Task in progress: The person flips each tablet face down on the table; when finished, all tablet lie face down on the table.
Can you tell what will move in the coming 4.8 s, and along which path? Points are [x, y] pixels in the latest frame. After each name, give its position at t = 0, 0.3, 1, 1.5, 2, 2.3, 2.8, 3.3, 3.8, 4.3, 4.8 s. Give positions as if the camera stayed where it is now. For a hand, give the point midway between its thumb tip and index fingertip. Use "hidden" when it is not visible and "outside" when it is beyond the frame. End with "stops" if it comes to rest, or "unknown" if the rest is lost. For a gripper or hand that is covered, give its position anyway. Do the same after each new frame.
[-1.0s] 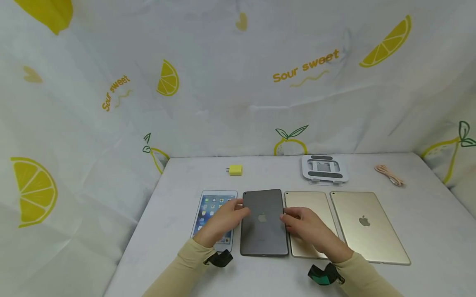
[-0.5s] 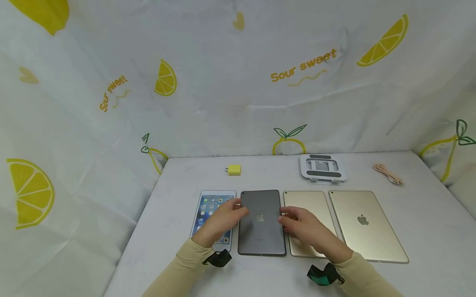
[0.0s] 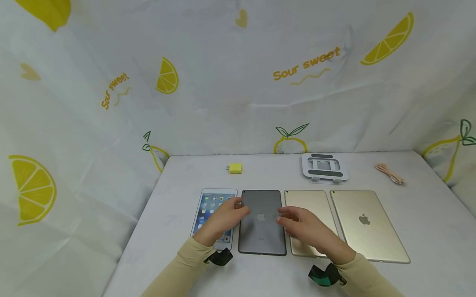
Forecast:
left hand: [251, 205] [251, 205] [210, 202] [203, 208] [202, 207] [203, 208] [203, 207] [201, 204] [200, 200] [203, 196] [208, 193]
right hand: [283, 217] [281, 217] [234, 209] [227, 214] [227, 214] [228, 214] [227, 214] [226, 213] [227, 213] stops

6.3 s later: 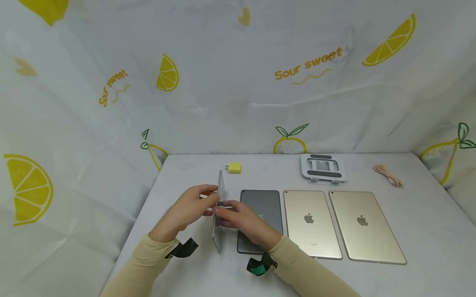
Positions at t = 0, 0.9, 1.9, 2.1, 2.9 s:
left hand: [223, 191] [220, 199] [219, 203] [217, 202] [206, 204]
right hand: [223, 207] [231, 203] [242, 211] [241, 212] [235, 215]

